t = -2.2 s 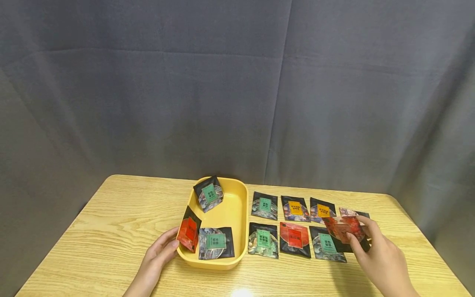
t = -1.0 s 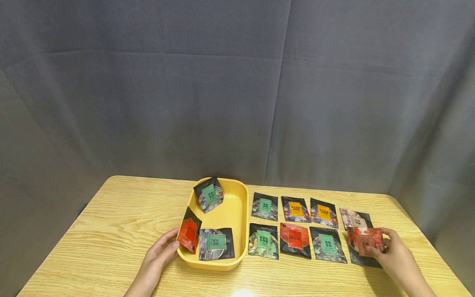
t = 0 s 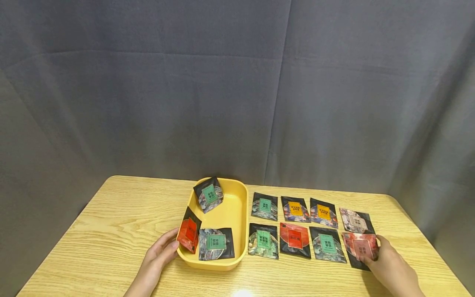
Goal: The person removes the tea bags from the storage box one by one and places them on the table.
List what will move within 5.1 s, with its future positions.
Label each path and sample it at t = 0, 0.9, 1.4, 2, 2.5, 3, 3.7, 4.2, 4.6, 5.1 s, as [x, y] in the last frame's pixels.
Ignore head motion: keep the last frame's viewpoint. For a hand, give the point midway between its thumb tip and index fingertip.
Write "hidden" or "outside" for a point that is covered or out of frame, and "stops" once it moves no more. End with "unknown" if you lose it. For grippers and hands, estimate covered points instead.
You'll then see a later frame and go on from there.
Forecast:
gray and black tea bag with green label: [216, 243] [216, 243] [216, 243] [216, 243] [216, 243] [216, 243] [213, 243] [215, 239] [217, 226] [236, 223]
right hand: [363, 242] [352, 234] [323, 235] [272, 236] [235, 229] [215, 232] [216, 238] [215, 226] [222, 214] [242, 212]

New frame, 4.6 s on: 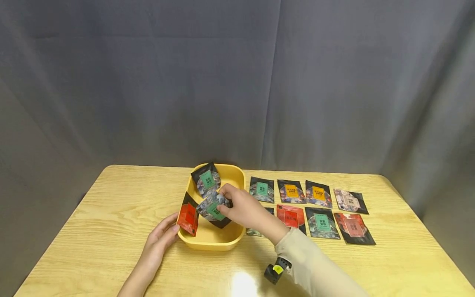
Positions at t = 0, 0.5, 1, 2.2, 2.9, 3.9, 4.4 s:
gray and black tea bag with green label: [216, 210] [235, 207] [259, 222] [269, 258] [267, 261] [271, 263] [271, 263]
right hand: [220, 200] [240, 196] [263, 207] [268, 239] [267, 243] [255, 226] [226, 221]

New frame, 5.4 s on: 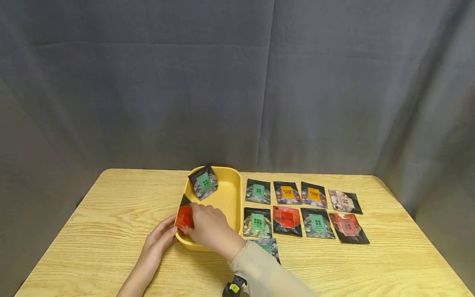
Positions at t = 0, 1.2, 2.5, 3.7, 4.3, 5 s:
bright red and black tea bag: [185, 216] [185, 202] [246, 204] [290, 231] [291, 251] [292, 254]
right hand: [192, 217] [195, 201] [251, 203] [293, 230] [291, 246] [288, 254]

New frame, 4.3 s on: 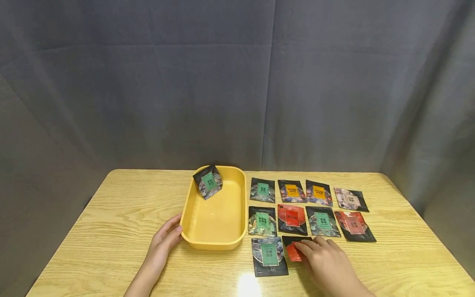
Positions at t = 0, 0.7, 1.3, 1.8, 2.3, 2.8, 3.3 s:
right hand: [297, 245] [293, 253] [288, 251] [278, 235] [253, 216] [233, 196] [218, 184]

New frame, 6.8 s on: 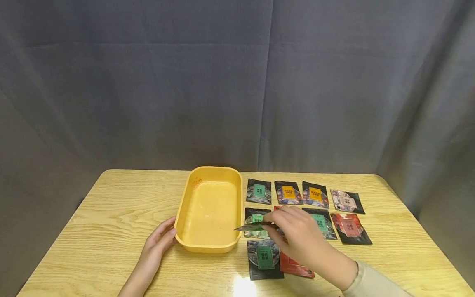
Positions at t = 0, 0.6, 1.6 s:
black tea bag with green label: hidden [299, 232] [331, 259]

